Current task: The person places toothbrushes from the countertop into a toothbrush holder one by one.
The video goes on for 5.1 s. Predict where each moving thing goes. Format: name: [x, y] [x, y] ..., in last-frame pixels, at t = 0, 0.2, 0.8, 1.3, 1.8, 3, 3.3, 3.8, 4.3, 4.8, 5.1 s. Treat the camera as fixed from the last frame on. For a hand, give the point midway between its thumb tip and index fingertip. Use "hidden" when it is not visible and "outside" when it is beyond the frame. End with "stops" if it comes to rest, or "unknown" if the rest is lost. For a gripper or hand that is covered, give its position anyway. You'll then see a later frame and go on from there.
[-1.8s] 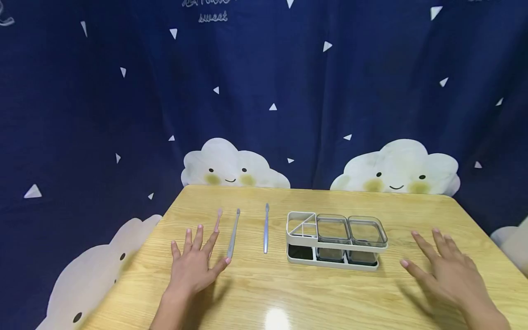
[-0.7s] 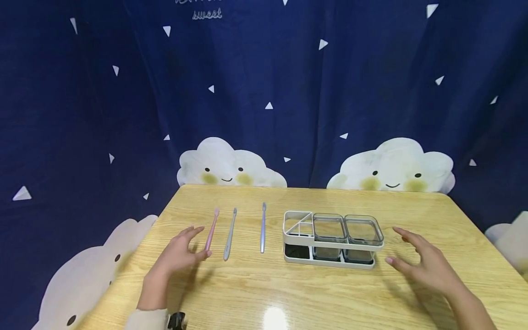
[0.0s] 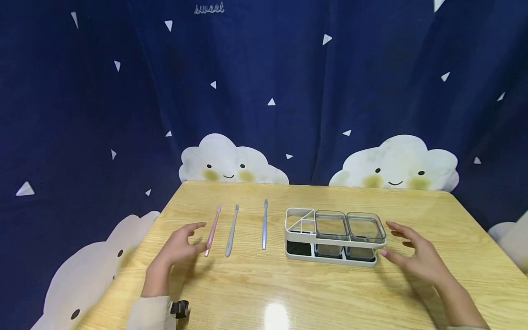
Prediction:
right hand: [385, 236] [384, 234] [380, 232] [376, 230] [374, 228] stops

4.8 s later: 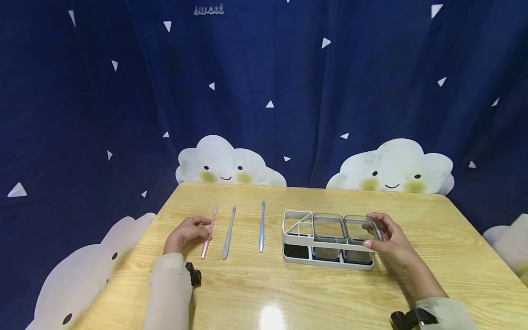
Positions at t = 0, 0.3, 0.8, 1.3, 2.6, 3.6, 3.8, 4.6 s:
pink toothbrush: [210, 232] [209, 232] [208, 233] [210, 230] [228, 221] [250, 207] [254, 205] [270, 200]
left hand: [213, 229] [213, 229] [213, 227] [213, 225] [231, 216] [253, 207] [257, 206] [273, 203]

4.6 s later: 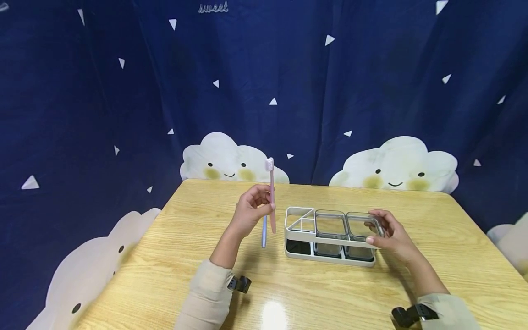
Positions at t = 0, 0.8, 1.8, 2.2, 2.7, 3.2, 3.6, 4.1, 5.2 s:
pink toothbrush: [272, 196] [284, 196] [299, 208] [303, 215] [304, 218] [303, 219] [303, 219] [303, 228] [303, 228]
left hand: [276, 199] [289, 196] [302, 207] [304, 211] [304, 215] [304, 215] [305, 216] [296, 214] [263, 218]

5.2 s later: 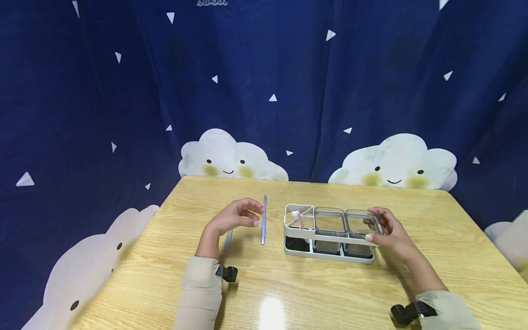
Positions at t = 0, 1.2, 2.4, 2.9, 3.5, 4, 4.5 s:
gray toothbrush: [229, 239] [229, 239] [229, 239] [229, 239] [232, 226] stops
left hand: [262, 216] [236, 215] [232, 221] stops

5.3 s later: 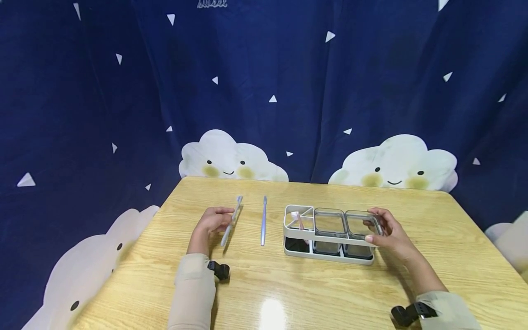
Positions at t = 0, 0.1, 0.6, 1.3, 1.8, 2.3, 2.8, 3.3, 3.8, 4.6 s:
gray toothbrush: [232, 222] [232, 221] [236, 220] [243, 214] [249, 208] [255, 205] [263, 202] [270, 200] [277, 199] [289, 201]
left hand: [235, 215] [235, 215] [239, 214] [246, 206] [251, 203] [257, 201] [265, 200] [272, 198] [279, 198] [292, 201]

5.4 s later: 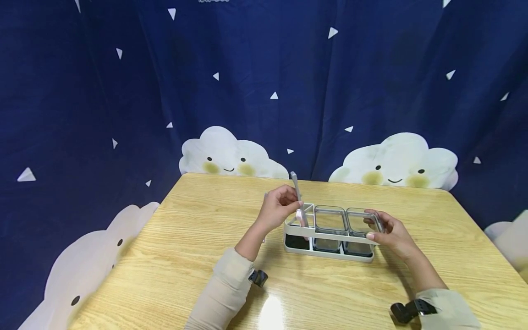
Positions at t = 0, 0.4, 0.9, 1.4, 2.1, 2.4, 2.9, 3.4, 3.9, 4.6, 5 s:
left hand: [303, 201] [303, 205] [304, 209] [303, 210] [298, 206] [291, 206] [284, 209] [275, 209] [269, 209] stops

